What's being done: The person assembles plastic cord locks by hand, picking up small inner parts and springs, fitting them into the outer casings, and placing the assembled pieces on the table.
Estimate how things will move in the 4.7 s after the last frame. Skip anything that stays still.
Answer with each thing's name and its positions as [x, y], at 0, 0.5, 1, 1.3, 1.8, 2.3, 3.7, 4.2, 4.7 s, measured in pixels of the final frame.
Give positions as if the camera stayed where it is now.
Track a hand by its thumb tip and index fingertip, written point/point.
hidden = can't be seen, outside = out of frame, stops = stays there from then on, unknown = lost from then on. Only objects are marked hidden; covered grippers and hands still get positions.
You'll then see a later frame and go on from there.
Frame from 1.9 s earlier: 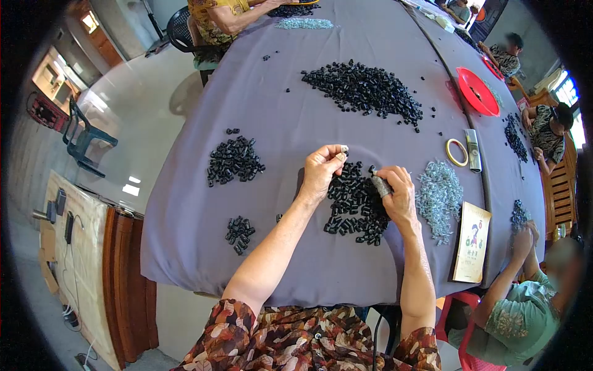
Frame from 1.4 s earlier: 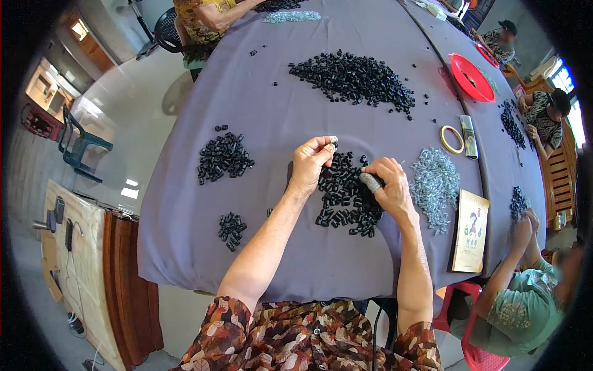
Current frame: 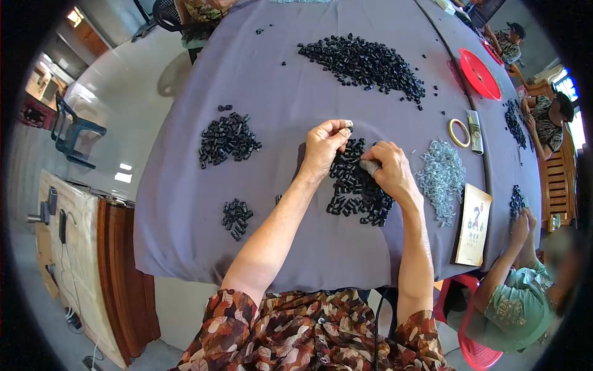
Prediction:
small black cord lock plunger: [350, 130] [350, 129] [350, 129] [350, 128] [351, 129] [354, 131] [369, 145] [372, 151] [373, 151]
left hand: [349, 131]/[351, 126] [349, 130]/[352, 125] [348, 130]/[351, 125] [348, 129]/[351, 124] [348, 130]/[351, 125] [353, 132]/[356, 126] [368, 145]/[371, 143] [371, 150]/[373, 150] [371, 154]/[373, 155]
right hand: [373, 163]/[368, 159] [369, 152]/[358, 142] [376, 151]/[368, 141] [365, 142]/[355, 137] [369, 148]/[366, 140] [379, 149]/[374, 136] [376, 149]/[377, 147] [378, 154]/[383, 155] [376, 156]/[383, 157]

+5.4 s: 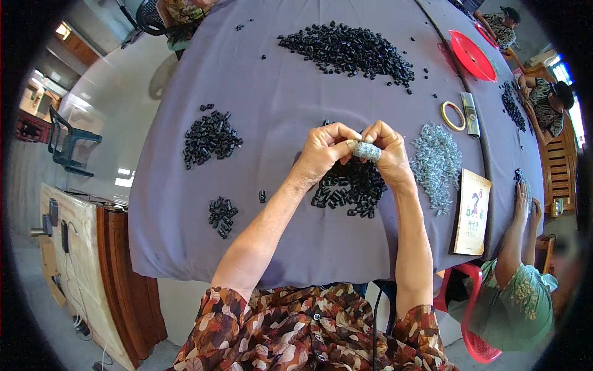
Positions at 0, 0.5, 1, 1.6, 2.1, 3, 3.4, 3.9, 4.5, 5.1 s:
black cord lock casing: [359, 140] [356, 139] [349, 137] hidden hidden hidden hidden [249, 204] stops
left hand: [356, 143]/[358, 142] [349, 130]/[350, 129] [349, 137]/[351, 129] [316, 113]/[317, 111] [323, 116]/[322, 115] [264, 197]/[264, 198] [277, 187]/[279, 182] [325, 122]/[317, 120] [328, 128]/[326, 122] [341, 132]/[346, 124]
right hand: [357, 143]/[367, 143] [355, 145]/[354, 135] [347, 150]/[348, 134] [408, 143]/[402, 132] [399, 137]/[395, 127] [399, 133]/[401, 128] [399, 132]/[401, 124] [401, 135]/[398, 123] [395, 133]/[392, 123] [370, 140]/[367, 126]

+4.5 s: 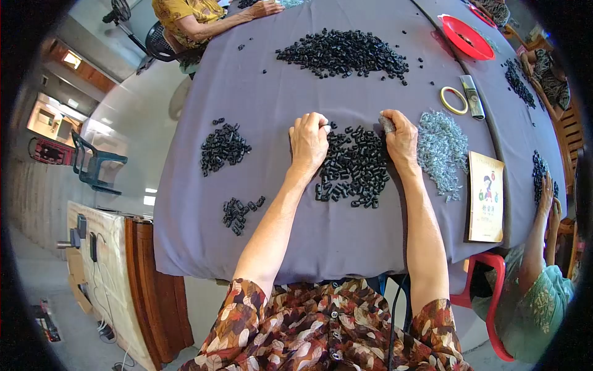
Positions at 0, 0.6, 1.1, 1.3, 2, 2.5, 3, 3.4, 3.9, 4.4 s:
small black cord lock plunger: hidden [338, 124] [338, 124] [337, 126] [338, 128] [343, 129] [304, 113] [307, 115] [311, 116] [312, 117]
left hand: [325, 127]/[322, 122] [335, 128]/[337, 120] [338, 127]/[339, 120] [335, 124]/[334, 123] [335, 124]/[334, 124] [339, 128]/[343, 126] [297, 112]/[301, 109] [301, 113]/[304, 111] stops
right hand: [390, 123]/[385, 114] [361, 131]/[355, 119] [358, 135]/[353, 120] [356, 135]/[350, 122] [353, 135]/[347, 124] [349, 137]/[350, 124] [348, 144]/[341, 139] [346, 152]/[341, 149] [340, 131]/[331, 127] [338, 131]/[336, 129]

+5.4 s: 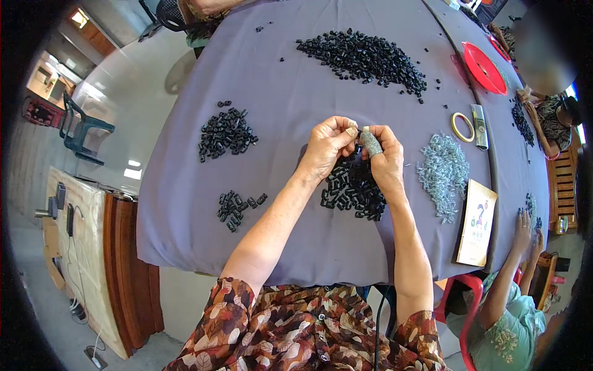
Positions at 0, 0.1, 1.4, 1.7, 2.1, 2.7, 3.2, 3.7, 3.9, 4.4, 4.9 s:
small black cord lock plunger: [358, 131] [358, 133] [361, 135] [363, 137] [365, 138] [365, 142] hidden hidden hidden hidden hidden
left hand: [355, 129]/[355, 127] [354, 129]/[355, 127] [358, 134]/[361, 133] [360, 136]/[363, 134] [364, 138]/[366, 136] [365, 141]/[367, 140] [363, 141]/[365, 141] [363, 138]/[361, 133] [358, 129]/[360, 134] [362, 139]/[361, 133] [333, 121]/[334, 120]
right hand: [366, 138]/[364, 133] [367, 137]/[366, 133] [368, 139]/[368, 141] [368, 140]/[370, 143] [369, 140]/[372, 144] [370, 141]/[374, 149] [367, 141]/[374, 148] [363, 149]/[362, 138] [362, 147]/[362, 138] [357, 151]/[360, 138] [403, 129]/[400, 123]

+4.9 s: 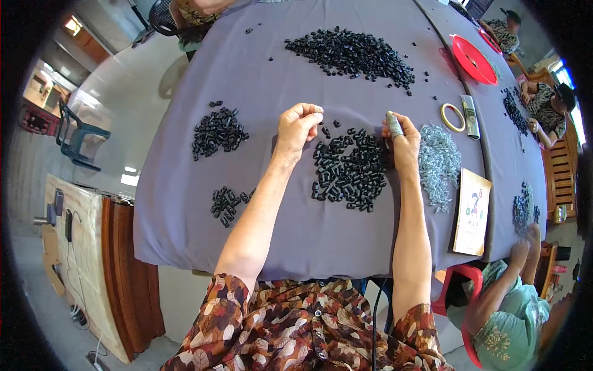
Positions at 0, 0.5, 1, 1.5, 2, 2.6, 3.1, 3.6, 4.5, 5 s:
left hand: [320, 115]/[321, 113] [318, 126]/[318, 124] [287, 186]/[285, 184] [289, 182]/[286, 177] [334, 154]/[332, 145] [328, 124]/[327, 122] [321, 125]/[324, 121] [318, 131]/[317, 131] [323, 153]/[325, 148] [320, 147]/[322, 141]
right hand: [390, 120]/[388, 115] [387, 115]/[379, 111] [403, 117]/[396, 112] [401, 118]/[395, 112] [399, 117]/[393, 109] [397, 116]/[391, 109] stops

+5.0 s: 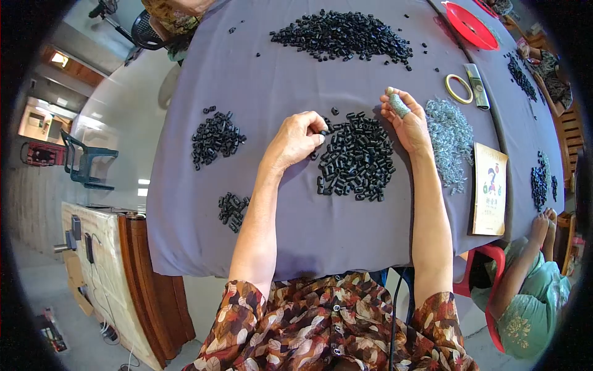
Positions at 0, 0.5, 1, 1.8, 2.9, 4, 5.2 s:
small black cord lock plunger: [324, 133] [316, 114] [320, 113] [322, 115] [337, 115] [337, 113] [342, 117]
left hand: [319, 139]/[321, 132] [320, 120]/[319, 112] [323, 117]/[321, 110] [323, 120]/[323, 113] [336, 120]/[340, 112] [331, 112]/[333, 109] [338, 117]/[341, 113]
right hand: [394, 96]/[387, 90] [355, 129]/[359, 110] [384, 113]/[381, 102] [366, 119]/[352, 114] [358, 123]/[350, 112] [350, 124]/[344, 116] [350, 120]/[349, 120]

